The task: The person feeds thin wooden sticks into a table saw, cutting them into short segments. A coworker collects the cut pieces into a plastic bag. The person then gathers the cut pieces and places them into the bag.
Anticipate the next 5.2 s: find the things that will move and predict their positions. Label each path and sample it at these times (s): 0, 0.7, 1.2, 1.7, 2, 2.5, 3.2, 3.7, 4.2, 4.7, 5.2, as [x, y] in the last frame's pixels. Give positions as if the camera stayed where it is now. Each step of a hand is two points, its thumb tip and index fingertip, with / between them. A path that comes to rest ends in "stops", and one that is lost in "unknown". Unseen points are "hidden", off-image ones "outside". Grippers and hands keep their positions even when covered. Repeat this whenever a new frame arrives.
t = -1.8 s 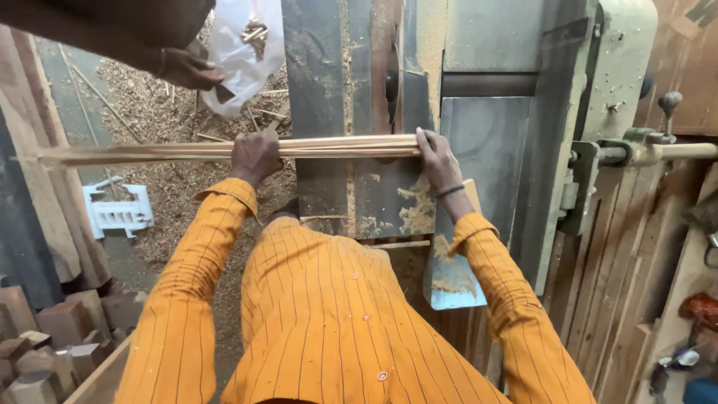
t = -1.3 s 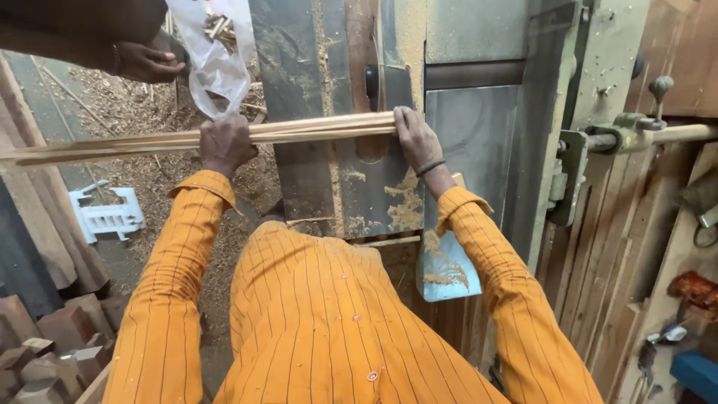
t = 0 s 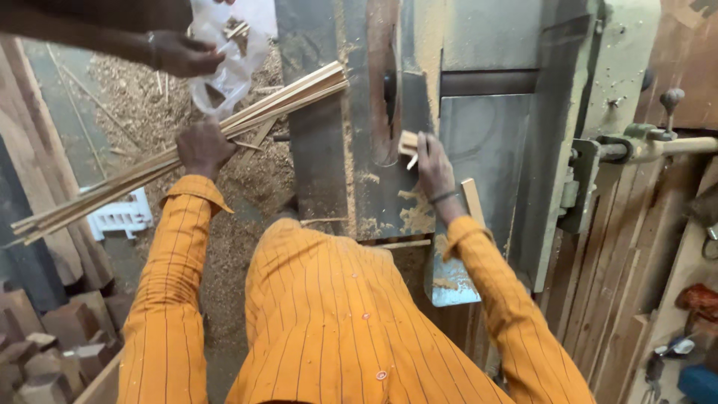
bundle of long thin wooden sticks: [185, 151] [191, 267] [200, 237] [222, 200] [224, 194] [222, 190] [232, 186] [238, 182] [236, 178] stops
bunch of short cut stick pieces: [411, 144] [307, 122] hidden hidden hidden hidden hidden hidden hidden hidden hidden
left hand: [230, 136]/[216, 134] [224, 239]/[210, 247] [249, 221]/[238, 221] [281, 191]/[275, 190] [273, 183]/[275, 181] [237, 185]/[237, 184] [276, 171]/[277, 173] [282, 180]/[280, 168] [272, 181]/[270, 175] [268, 184]/[265, 176] [266, 185]/[263, 178]
right hand: [423, 153]/[422, 130] [317, 122]/[311, 88] [372, 195]/[375, 174] [396, 194]/[388, 174] [401, 189]/[390, 168] [401, 188]/[392, 165] [389, 191]/[398, 160] [391, 188]/[389, 188] [387, 188]/[384, 186] [388, 194]/[386, 188] [389, 197]/[406, 189]

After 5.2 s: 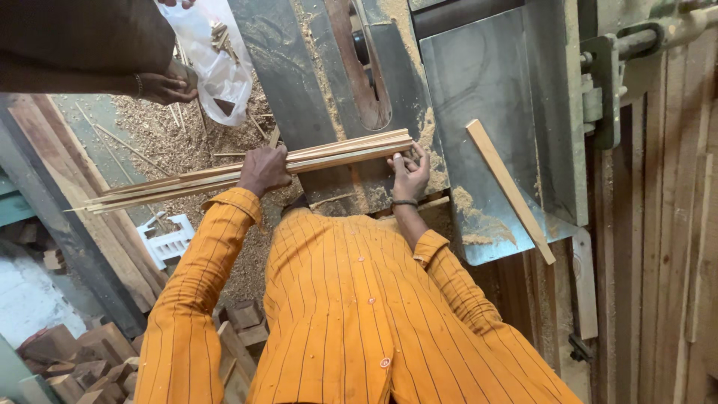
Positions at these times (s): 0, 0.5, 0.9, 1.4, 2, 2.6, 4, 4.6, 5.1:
bundle of long thin wooden sticks: [247, 173] [246, 174] [244, 175] [238, 177] [241, 174] [239, 160] [218, 109] [214, 95] [194, 124]
bunch of short cut stick pieces: hidden hidden hidden hidden hidden hidden hidden [374, 38] [390, 73]
left hand: [280, 172]/[275, 165] [278, 172]/[274, 167] [279, 170]/[275, 168] [287, 163]/[285, 162] [255, 166]/[255, 169] [260, 150]/[257, 153] [237, 101]/[228, 105] [229, 92]/[224, 91] [219, 118]/[202, 116]
right hand: [398, 151]/[414, 138] [406, 149]/[413, 138] [421, 148]/[431, 135] [407, 151]/[396, 126] [405, 148]/[396, 127] [416, 124]/[404, 101] [399, 59]/[386, 33] [388, 37]/[375, 8] [410, 78]/[397, 49]

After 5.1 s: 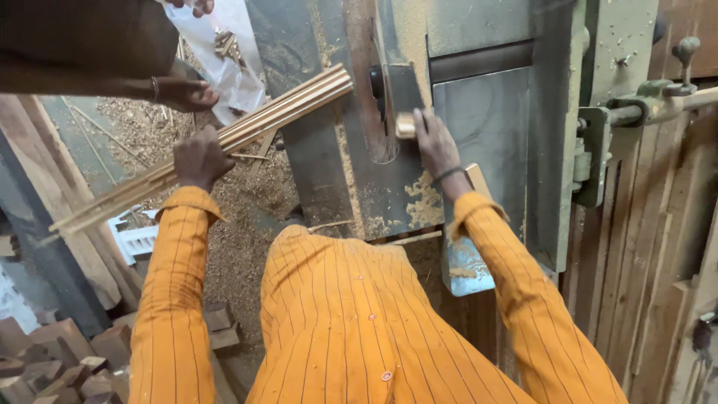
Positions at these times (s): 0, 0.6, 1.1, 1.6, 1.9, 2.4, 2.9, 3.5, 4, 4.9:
bundle of long thin wooden sticks: [204, 149] [218, 255] [236, 282] [246, 221] [257, 200] [261, 193] [264, 188] [267, 161] [255, 141] [246, 114]
bunch of short cut stick pieces: [407, 126] [322, 165] hidden hidden hidden hidden hidden hidden hidden hidden
left hand: [230, 144]/[214, 141] [229, 256]/[216, 252] [244, 281]/[235, 281] [270, 216]/[261, 212] [288, 192]/[283, 191] [292, 184]/[284, 183] [264, 190]/[266, 174] [261, 158]/[258, 156] [260, 137]/[247, 142] [252, 117]/[243, 102]
right hand: [425, 132]/[417, 106] [338, 165]/[325, 141] [332, 153]/[326, 123] [414, 203]/[408, 175] [417, 186]/[410, 161] [422, 173]/[412, 149] [427, 171]/[416, 151] [433, 144]/[421, 118] [424, 121]/[415, 94] [418, 81]/[410, 50]

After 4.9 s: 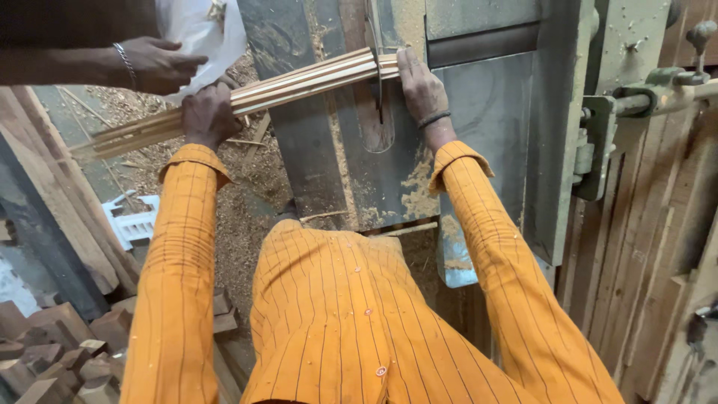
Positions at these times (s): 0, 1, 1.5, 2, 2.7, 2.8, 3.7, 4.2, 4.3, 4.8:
bundle of long thin wooden sticks: [233, 103] [218, 250] [231, 249] [261, 165] [254, 132] [254, 129] [236, 103] [211, 217] [210, 233] [224, 264]
bunch of short cut stick pieces: [389, 66] [291, 132] [285, 111] hidden hidden hidden hidden hidden hidden hidden
bunch of short cut stick pieces: hidden hidden hidden hidden hidden hidden [392, 74] [343, 175] [317, 158] [292, 115]
left hand: [240, 106]/[231, 90] [224, 257]/[212, 253] [237, 247]/[230, 244] [279, 165]/[269, 157] [272, 139]/[263, 126] [271, 134]/[262, 121] [269, 105]/[251, 101] [224, 216]/[213, 213] [226, 233]/[210, 229] [237, 256]/[225, 251]
right hand: [407, 70]/[399, 39] [310, 131]/[292, 109] [358, 163]/[360, 137] [405, 162]/[405, 133] [408, 115]/[399, 87] [409, 111]/[399, 82] [411, 79]/[398, 48] [364, 184]/[350, 159] [342, 172]/[326, 143] [325, 154]/[321, 121]

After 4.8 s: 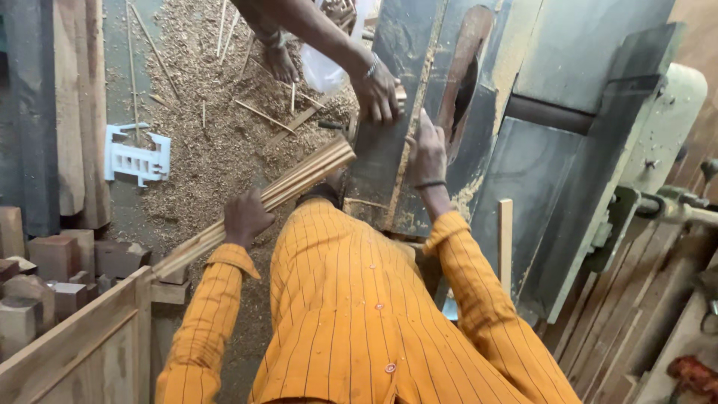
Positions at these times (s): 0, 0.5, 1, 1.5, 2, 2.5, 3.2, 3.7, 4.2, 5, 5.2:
bundle of long thin wooden sticks: [254, 211] [342, 151] [360, 142] [366, 146] [360, 143] [362, 151] [362, 151] [364, 149] [360, 133] [370, 101] [372, 96]
left hand: [268, 208]/[260, 199] [358, 160]/[358, 154] [378, 154]/[388, 139] [347, 155]/[375, 125] [331, 143]/[335, 133] [336, 149]/[333, 143] [329, 148]/[330, 143] [328, 147]/[329, 142] [333, 125]/[335, 121] [339, 101]/[337, 94] [340, 91]/[337, 88]
right hand: [406, 141]/[421, 111] [454, 200]/[463, 173] [474, 181]/[478, 157] [473, 184]/[478, 161] [473, 185]/[477, 160] [464, 193]/[478, 163] [465, 186]/[483, 170] [469, 183]/[484, 167] [476, 171]/[481, 145] [485, 134]/[490, 108] [487, 129]/[492, 103]

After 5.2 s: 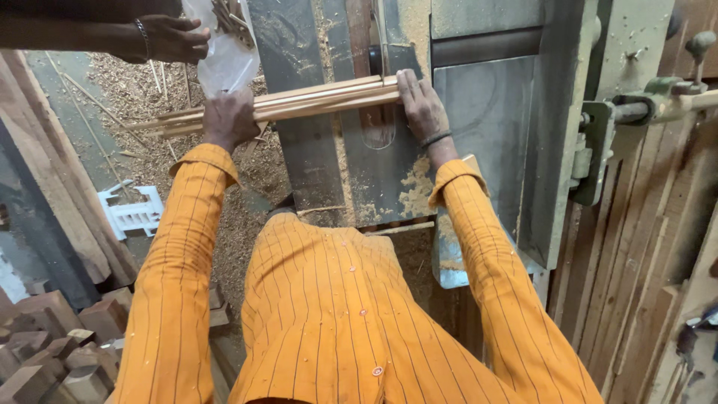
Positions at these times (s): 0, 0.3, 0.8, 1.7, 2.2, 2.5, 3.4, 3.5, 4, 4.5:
bundle of long thin wooden sticks: [275, 107] [268, 97] [257, 88] [213, 213] [227, 244] [260, 203] [309, 170] [311, 168] [310, 167] [316, 165]
bunch of short cut stick pieces: hidden [392, 76] [391, 65] [314, 157] [293, 95] hidden hidden hidden hidden hidden
left hand: [247, 110]/[243, 109] [248, 102]/[243, 98] [253, 93]/[243, 83] [213, 224]/[202, 222] [224, 256]/[212, 246] [252, 211]/[243, 211] [304, 173]/[306, 161] [302, 175]/[306, 161] [325, 193]/[324, 147] [344, 171]/[345, 147]
right hand: [408, 96]/[401, 67] [408, 85]/[402, 53] [405, 72]/[399, 39] [331, 156]/[315, 132] [332, 126]/[315, 96] [374, 176]/[372, 150] [415, 172]/[413, 147] [415, 171]/[413, 146] [416, 167]/[412, 145] [420, 170]/[429, 143]

